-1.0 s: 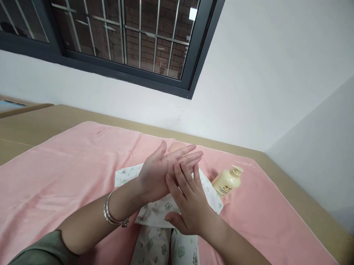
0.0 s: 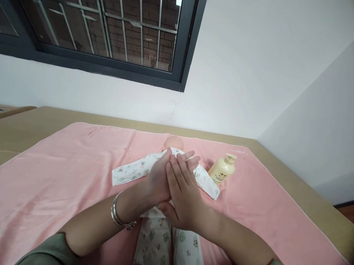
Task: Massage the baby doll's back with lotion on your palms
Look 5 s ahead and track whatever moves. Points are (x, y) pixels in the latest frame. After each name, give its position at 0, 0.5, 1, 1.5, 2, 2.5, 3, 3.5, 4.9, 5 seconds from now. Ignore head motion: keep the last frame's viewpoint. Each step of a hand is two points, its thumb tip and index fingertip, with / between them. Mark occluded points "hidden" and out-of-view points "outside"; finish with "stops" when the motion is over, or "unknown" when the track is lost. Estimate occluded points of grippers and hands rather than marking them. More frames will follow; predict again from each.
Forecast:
left hand: (172, 146)/(194, 153) (167, 154)/(170, 150) (165, 159)/(167, 153) (165, 158)/(168, 153) (169, 159)/(172, 153) (171, 167)/(172, 158) (170, 165)/(171, 156) (171, 164)/(171, 156) (170, 165)/(168, 153) (170, 166)/(168, 154)
right hand: (158, 200)/(166, 162) (169, 169)/(168, 156) (169, 165)/(174, 152) (169, 167)/(172, 154) (170, 166)/(170, 154) (176, 159)/(176, 152) (177, 160)/(180, 153) (176, 162)/(179, 153) (179, 160)/(179, 152) (178, 159)/(180, 152)

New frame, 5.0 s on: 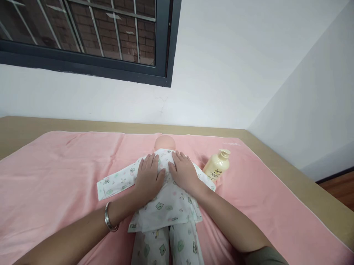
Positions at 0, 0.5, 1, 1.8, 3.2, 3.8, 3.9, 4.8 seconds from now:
left hand: (162, 169)/(160, 156) (162, 168)/(162, 156) (164, 170)/(163, 157) (162, 165)/(161, 154) (161, 166)/(161, 156) (164, 172)/(164, 159) (164, 172)/(165, 160) (154, 163)/(156, 153)

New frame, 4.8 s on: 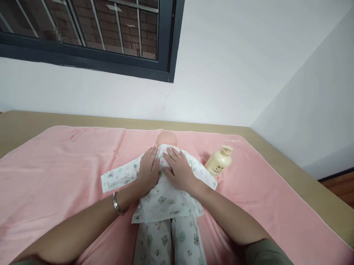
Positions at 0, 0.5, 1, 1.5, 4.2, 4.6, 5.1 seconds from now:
left hand: (157, 158)/(158, 148) (158, 160)/(161, 151) (160, 162)/(161, 151) (193, 142)/(203, 147) unknown
right hand: (165, 167)/(163, 152) (167, 166)/(163, 155) (167, 165)/(162, 154) (228, 150)/(218, 151) (171, 196)/(161, 174) (165, 164)/(159, 152) (167, 161)/(173, 149)

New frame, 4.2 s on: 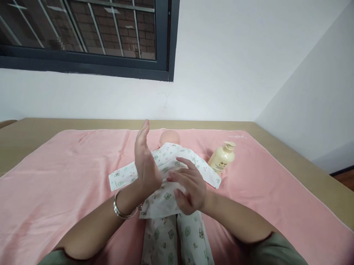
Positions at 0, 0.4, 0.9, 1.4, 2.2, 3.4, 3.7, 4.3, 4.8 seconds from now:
right hand: (174, 191)/(164, 171) (168, 162)/(163, 151) (171, 159)/(176, 148) (171, 158)/(177, 146) (174, 163)/(174, 158) (174, 159)/(174, 150) (175, 154)/(176, 145) (175, 155)/(176, 147) (174, 159)/(176, 149)

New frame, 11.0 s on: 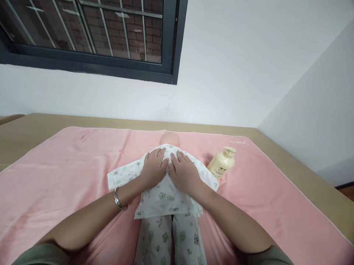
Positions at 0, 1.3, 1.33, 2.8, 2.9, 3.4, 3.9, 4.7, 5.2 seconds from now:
left hand: (166, 160)/(167, 153) (159, 157)/(160, 149) (159, 157)/(160, 149) unknown
right hand: (170, 163)/(172, 153) (168, 167)/(166, 153) (168, 166)/(167, 152) (180, 159)/(178, 140) (168, 171)/(166, 147) (158, 180)/(164, 148) (161, 185)/(166, 151) (166, 164)/(168, 151) (165, 167)/(162, 155)

